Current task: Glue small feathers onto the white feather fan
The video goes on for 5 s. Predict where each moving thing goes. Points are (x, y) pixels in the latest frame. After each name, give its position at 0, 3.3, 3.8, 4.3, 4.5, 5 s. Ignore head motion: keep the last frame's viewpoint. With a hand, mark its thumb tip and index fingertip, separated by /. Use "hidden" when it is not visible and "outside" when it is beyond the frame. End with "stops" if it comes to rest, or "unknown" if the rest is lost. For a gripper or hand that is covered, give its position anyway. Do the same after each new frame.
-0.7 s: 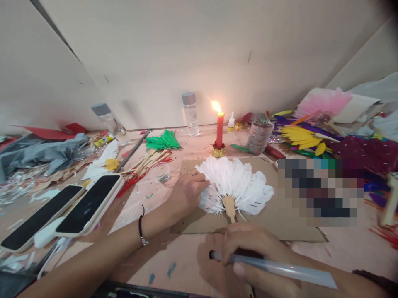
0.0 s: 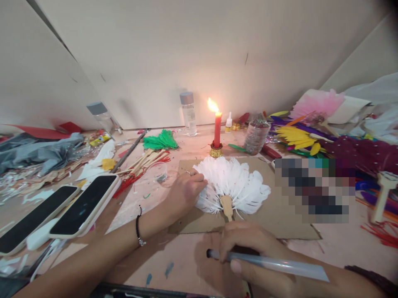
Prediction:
translucent hot glue stick: (269, 263) (261, 255) (281, 235) (285, 223) stops
small teal feather with metal tip: hidden hidden (187, 186) (211, 231) (211, 234) (211, 238)
right hand: (231, 267)/(224, 270) (230, 252)/(218, 259) (237, 208)/(232, 206) (230, 206)/(241, 204) (230, 209)/(243, 204) (230, 212)/(249, 207)

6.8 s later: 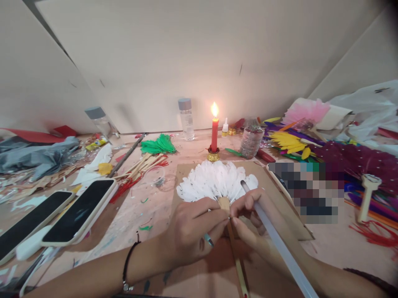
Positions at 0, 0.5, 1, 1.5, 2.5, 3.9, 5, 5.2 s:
translucent hot glue stick: (277, 241) (277, 241) (286, 240) (276, 242) (282, 236) (302, 144) (275, 185) (272, 212)
small teal feather with metal tip: (209, 241) (209, 236) (208, 237) (210, 238) (207, 233) (205, 232) (195, 208) (196, 216)
left hand: (224, 218)/(229, 223) (223, 217)/(229, 220) (225, 221)/(231, 224) (227, 223)/(233, 229) (231, 226)/(230, 228) (218, 216)/(223, 221) (215, 199)/(216, 203) (218, 206)/(221, 210)
right hand: (232, 221)/(247, 213) (232, 219)/(245, 214) (231, 215)/(245, 215) (231, 221)/(244, 215) (233, 214)/(245, 212) (265, 139)/(287, 131) (234, 171)/(245, 168) (221, 205)/(236, 199)

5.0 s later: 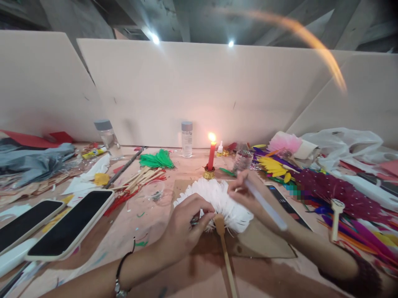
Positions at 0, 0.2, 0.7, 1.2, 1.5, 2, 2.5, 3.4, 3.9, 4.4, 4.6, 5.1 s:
translucent hot glue stick: (264, 203) (262, 227) (259, 225) (261, 225) (262, 225) (261, 225) (262, 226) (261, 226) (267, 212) (245, 141) (253, 141) (236, 144)
small teal feather with metal tip: (195, 222) (197, 230) (198, 226) hidden hidden hidden hidden hidden (209, 214) (196, 224) stops
left hand: (214, 213)/(215, 217) (217, 220)/(219, 224) (213, 221)/(213, 218) (211, 218)/(214, 224) (211, 223)/(216, 230) (211, 224)/(216, 232) (210, 226)/(216, 234) (213, 227)/(220, 223) (213, 213)/(213, 222) (208, 206)/(208, 212) (206, 207)/(207, 213) (210, 208)/(208, 211)
right hand: (230, 189)/(240, 187) (219, 219)/(232, 214) (221, 217)/(235, 212) (222, 216)/(235, 212) (221, 218)/(235, 214) (220, 221)/(235, 216) (221, 223)/(235, 217) (220, 221)/(235, 217) (237, 192)/(244, 212) (243, 121)/(227, 142) (228, 128)/(230, 137) (221, 140)/(221, 139)

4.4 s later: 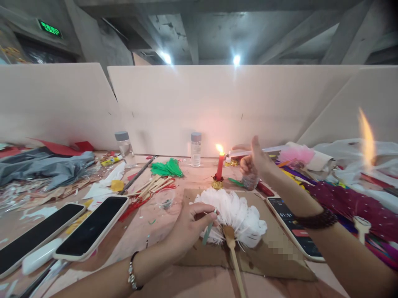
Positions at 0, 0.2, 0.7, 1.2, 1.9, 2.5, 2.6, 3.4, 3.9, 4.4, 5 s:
translucent hot glue stick: (255, 151) (263, 151) (246, 154) (246, 154) (294, 218) (294, 245) (293, 246) (290, 247) (289, 251) (291, 253) (294, 256)
small teal feather with metal tip: (207, 233) (207, 233) (208, 234) (208, 234) (222, 242) (224, 249) (224, 250) (224, 251) (223, 250) (222, 249) (220, 249)
left hand: (219, 215)/(219, 222) (217, 216)/(218, 223) (221, 217)/(219, 221) (221, 218)/(218, 221) (230, 226)/(231, 231) (235, 236)/(238, 239) (235, 236)/(239, 238) (235, 238)/(240, 239) (235, 239)/(239, 239) (235, 235)/(238, 238) (235, 236)/(239, 238)
right hand: (252, 133)/(237, 152) (237, 139)/(240, 147) (231, 150)/(231, 149) (231, 149)/(231, 149) (245, 212)/(253, 211) (251, 237)/(256, 235) (250, 236)/(256, 235) (247, 237)/(254, 235) (247, 236)/(256, 236) unknown

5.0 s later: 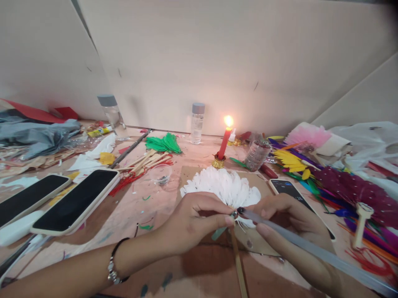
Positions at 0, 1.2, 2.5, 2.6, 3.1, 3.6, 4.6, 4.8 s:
translucent hot glue stick: (314, 249) (292, 279) (270, 254) stops
left hand: (238, 220)/(243, 222) (202, 182)/(203, 187) (195, 176)/(194, 183) stops
right hand: (254, 222)/(264, 221) (236, 278)/(240, 278) (228, 263)/(234, 260) stops

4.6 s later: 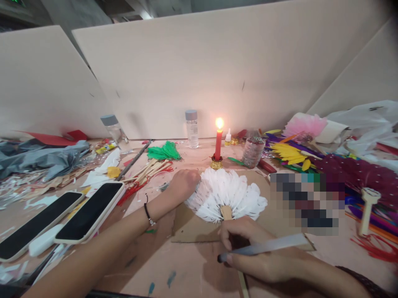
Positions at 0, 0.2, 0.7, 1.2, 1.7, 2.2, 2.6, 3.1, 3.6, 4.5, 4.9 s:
translucent hot glue stick: (264, 248) (263, 247) (263, 247) (263, 247) (263, 246) (263, 246) (263, 246) (262, 246) (261, 245) (262, 232) (279, 221)
left hand: (195, 177)/(194, 187) (195, 177)/(194, 186) (195, 177)/(195, 186) (196, 178)/(195, 186) (195, 178)/(194, 186) (194, 179)/(194, 187) (197, 179)/(197, 187) (180, 164)/(178, 164) (162, 180)/(163, 183) unknown
right hand: (226, 260)/(231, 256) (226, 261)/(232, 257) (227, 260)/(230, 256) (227, 261)/(231, 256) (227, 260)/(231, 256) (226, 259)/(230, 255) (226, 262)/(231, 256) (225, 261)/(231, 255) (225, 259)/(231, 255) (224, 230)/(227, 230) (243, 194)/(231, 202)

